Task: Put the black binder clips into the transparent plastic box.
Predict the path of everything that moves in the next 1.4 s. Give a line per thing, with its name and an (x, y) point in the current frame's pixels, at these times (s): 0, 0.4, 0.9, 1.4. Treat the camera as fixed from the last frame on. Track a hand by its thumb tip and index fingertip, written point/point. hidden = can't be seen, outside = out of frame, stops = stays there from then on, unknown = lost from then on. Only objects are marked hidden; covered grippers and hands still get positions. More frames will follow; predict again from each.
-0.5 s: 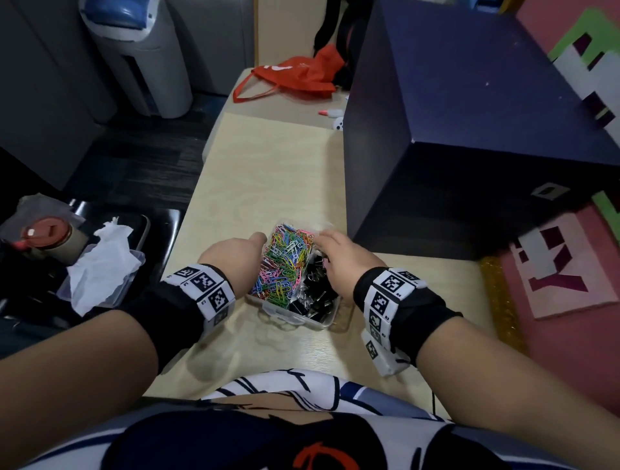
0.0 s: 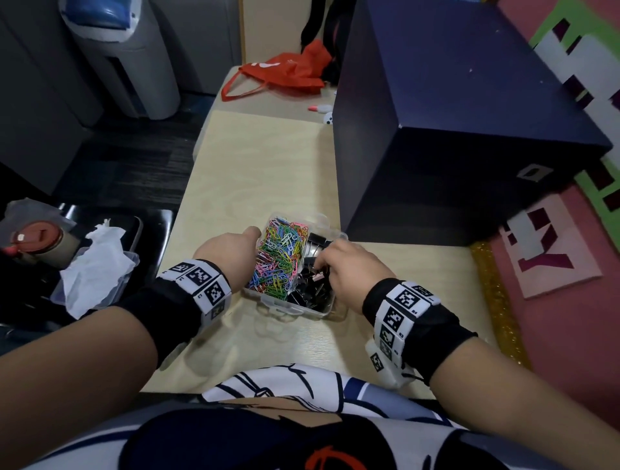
transparent plastic box of clips: (294, 266) (301, 271) (315, 285) (320, 293)
left hand: (249, 246)/(253, 234) (259, 255)/(256, 245) (271, 276)/(266, 263) (272, 283)/(266, 271)
right hand: (335, 269)/(313, 265) (347, 267)/(333, 251) (360, 289)/(344, 269) (367, 306)/(357, 282)

